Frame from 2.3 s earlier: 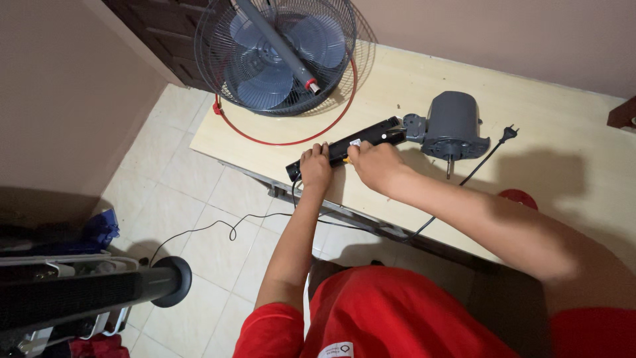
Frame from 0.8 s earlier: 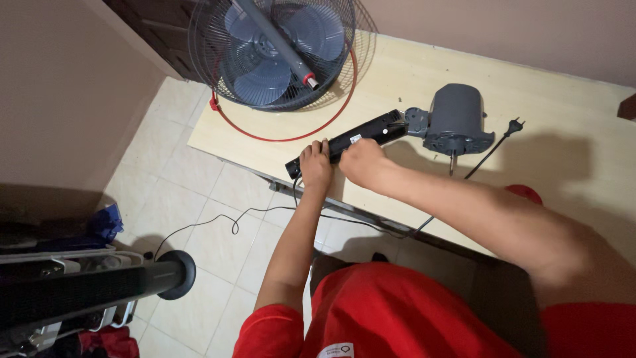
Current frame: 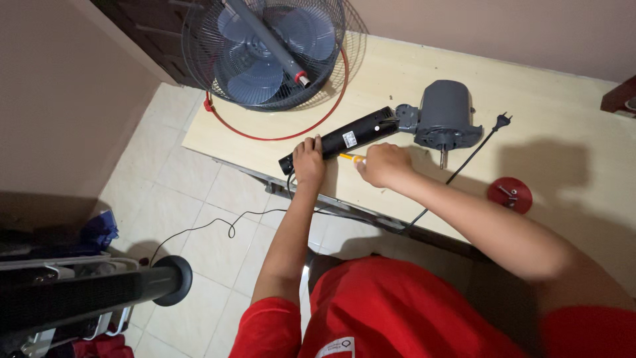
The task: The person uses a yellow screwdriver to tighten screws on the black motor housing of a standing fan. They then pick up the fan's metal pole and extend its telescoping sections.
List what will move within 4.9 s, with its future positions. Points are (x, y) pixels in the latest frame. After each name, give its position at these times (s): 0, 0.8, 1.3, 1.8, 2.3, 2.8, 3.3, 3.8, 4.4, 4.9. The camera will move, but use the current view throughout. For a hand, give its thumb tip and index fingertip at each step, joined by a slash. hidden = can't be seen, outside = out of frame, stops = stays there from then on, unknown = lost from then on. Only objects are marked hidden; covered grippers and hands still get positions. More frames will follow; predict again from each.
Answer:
yellow screwdriver: (356, 159) (450, 203) (474, 210) (427, 201) (386, 197) (361, 211) (341, 211) (340, 206) (346, 202) (325, 179)
left hand: (317, 153)/(316, 135) (407, 179)/(406, 163) (443, 155)/(440, 151) (386, 169)/(390, 165) (335, 162)/(341, 160) (308, 189)/(313, 189) (302, 186)/(307, 186) (304, 178)/(309, 180) (289, 181)/(285, 157) (287, 177)/(287, 156)
right hand: (356, 164)/(374, 165) (465, 216)/(457, 222) (490, 229)/(482, 234) (444, 216)/(441, 219) (401, 214)/(399, 210) (376, 224)/(377, 217) (353, 228)/(358, 219) (349, 221)/(355, 216) (355, 214)/(359, 213) (335, 188)/(343, 179)

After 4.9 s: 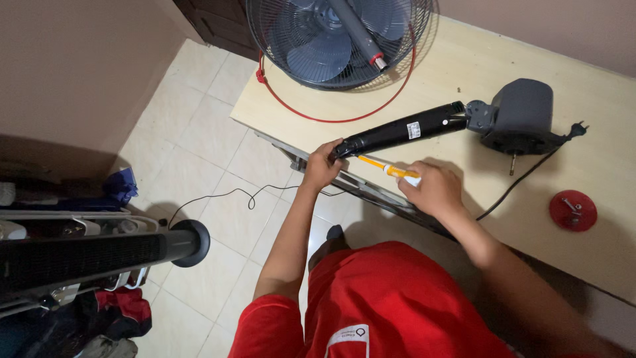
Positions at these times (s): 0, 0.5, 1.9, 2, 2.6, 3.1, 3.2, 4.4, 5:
yellow screwdriver: (389, 169) (376, 163) (365, 160) (366, 160) (365, 163) (364, 162) (364, 161) (356, 160) (363, 158)
right hand: (400, 180)/(406, 172) (388, 174)/(393, 164) (377, 175)/(374, 155) (375, 170)/(373, 153) (368, 177)/(374, 161) (369, 172)/(376, 155) (369, 174)/(374, 155) (361, 172)/(364, 156) (365, 163)/(376, 154)

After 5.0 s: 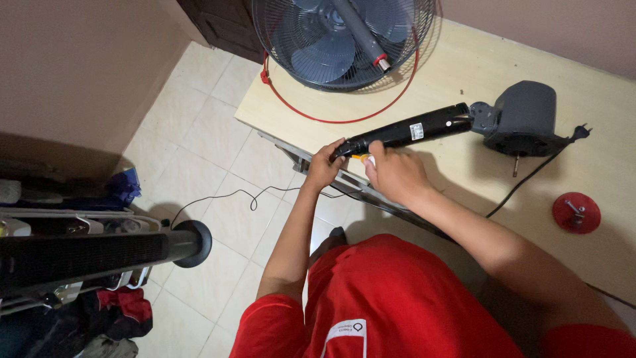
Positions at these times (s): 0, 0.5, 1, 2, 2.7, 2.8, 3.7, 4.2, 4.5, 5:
yellow screwdriver: (366, 158) (367, 162) (359, 170) (361, 170) (374, 183) (372, 184) stops
left hand: (343, 159)/(342, 139) (366, 173)/(360, 153) (358, 174)/(354, 149) (361, 173)/(353, 149) (349, 162)/(346, 144) (348, 163)/(345, 146) stops
right hand: (368, 163)/(379, 154) (356, 163)/(379, 157) (360, 181)/(358, 160) (356, 180)/(369, 166) (377, 200)/(389, 185) (377, 201)/(387, 189) (375, 193)/(383, 195) (374, 199)/(382, 189) (375, 190)/(375, 194) (373, 197)/(381, 188)

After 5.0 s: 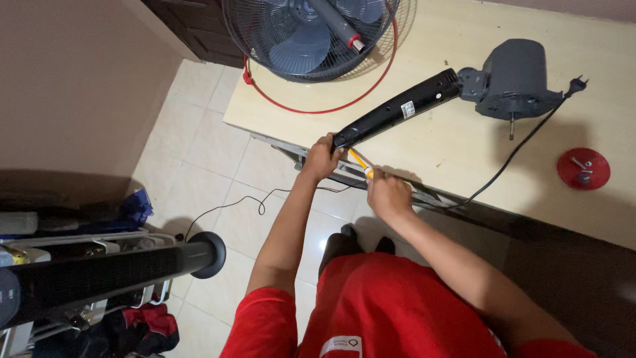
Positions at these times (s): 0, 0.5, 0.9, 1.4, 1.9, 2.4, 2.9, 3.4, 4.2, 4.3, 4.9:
yellow screwdriver: (369, 172) (368, 166) (368, 169) (373, 175) (472, 205) (528, 182) outside outside outside outside (599, 4)
black power cord with plug: (461, 205) (461, 205) (461, 205) (461, 205) (445, 200) (443, 198) (510, 190) (584, 100) (589, 106) (588, 108) (560, 118)
left hand: (340, 149)/(336, 137) (339, 150)/(334, 136) (340, 150)/(336, 135) (341, 149)/(334, 126) (342, 161)/(328, 150) (352, 174)/(340, 164) (351, 142)/(346, 141) (369, 139)/(362, 139) (389, 146)/(382, 147) stops
right hand: (370, 180)/(377, 171) (370, 180)/(376, 171) (367, 173)/(370, 171) (371, 183)/(371, 184) (447, 210)/(455, 217) (505, 190)/(512, 198) outside outside outside outside (581, 22)/(583, 14)

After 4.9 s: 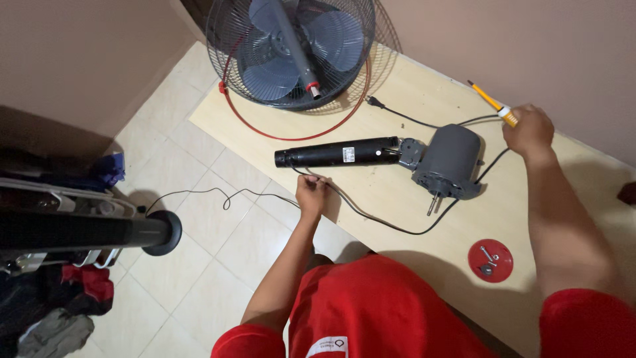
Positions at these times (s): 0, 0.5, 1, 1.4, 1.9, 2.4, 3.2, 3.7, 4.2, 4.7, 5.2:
yellow screwdriver: (503, 110) (484, 127) (373, 176) (332, 191) (309, 190) stops
gray telescoping fan pole with red collar: (294, 42) (294, 42) (294, 42) (294, 42) (277, 45) (251, 49) (230, 78) (229, 86) (222, 86) (250, 83) (230, 74)
black power cord with plug: (457, 200) (474, 222) (449, 192) (419, 204) stops
left hand: (322, 180)/(316, 180) (320, 178)/(312, 179) (292, 172)/(281, 177) (288, 61)/(268, 68) (289, 57)/(288, 67) (273, 101)/(267, 83) (242, 106)/(236, 103) (221, 115)/(225, 105) (226, 90)/(225, 86) (250, 94)/(250, 89) (239, 81)/(233, 79)
right hand: (505, 120)/(508, 114) (481, 141)/(491, 134) (394, 197)/(398, 190) (362, 208)/(366, 190) (353, 189)/(369, 170) (280, 169)/(278, 172) (258, 197)/(280, 206) (250, 224)/(273, 227) (269, 203)/(248, 210) (257, 204)/(272, 211) (284, 181)/(292, 182)

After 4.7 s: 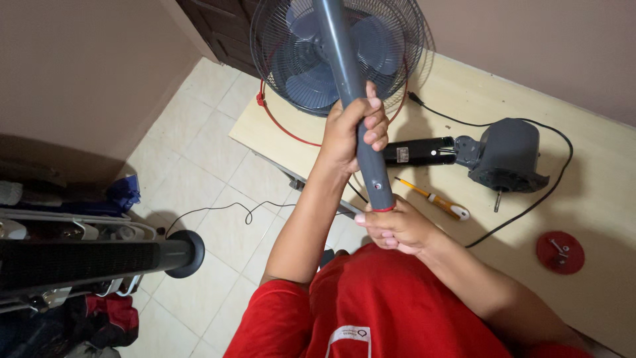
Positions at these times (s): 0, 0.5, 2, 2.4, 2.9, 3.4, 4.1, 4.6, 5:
gray telescoping fan pole with red collar: (351, 89) (321, 81) (342, 88) (348, 87) (363, 92) (400, 105) (385, 100) (373, 96) (368, 96)
left hand: (374, 102)/(371, 96) (354, 88)/(345, 86) (368, 99)/(361, 91) (374, 98)/(367, 90) (392, 104)/(385, 98) (421, 126)/(413, 121) (408, 116)/(402, 110) (397, 108)/(391, 104) (391, 104)/(385, 96)
right hand: (361, 216)/(379, 222) (377, 190)/(386, 190) (371, 208)/(387, 219) (371, 205)/(388, 216) (399, 187)/(395, 174) (399, 198)/(396, 185) (407, 202)/(396, 184) (401, 192)/(390, 191) (385, 212)/(395, 227)

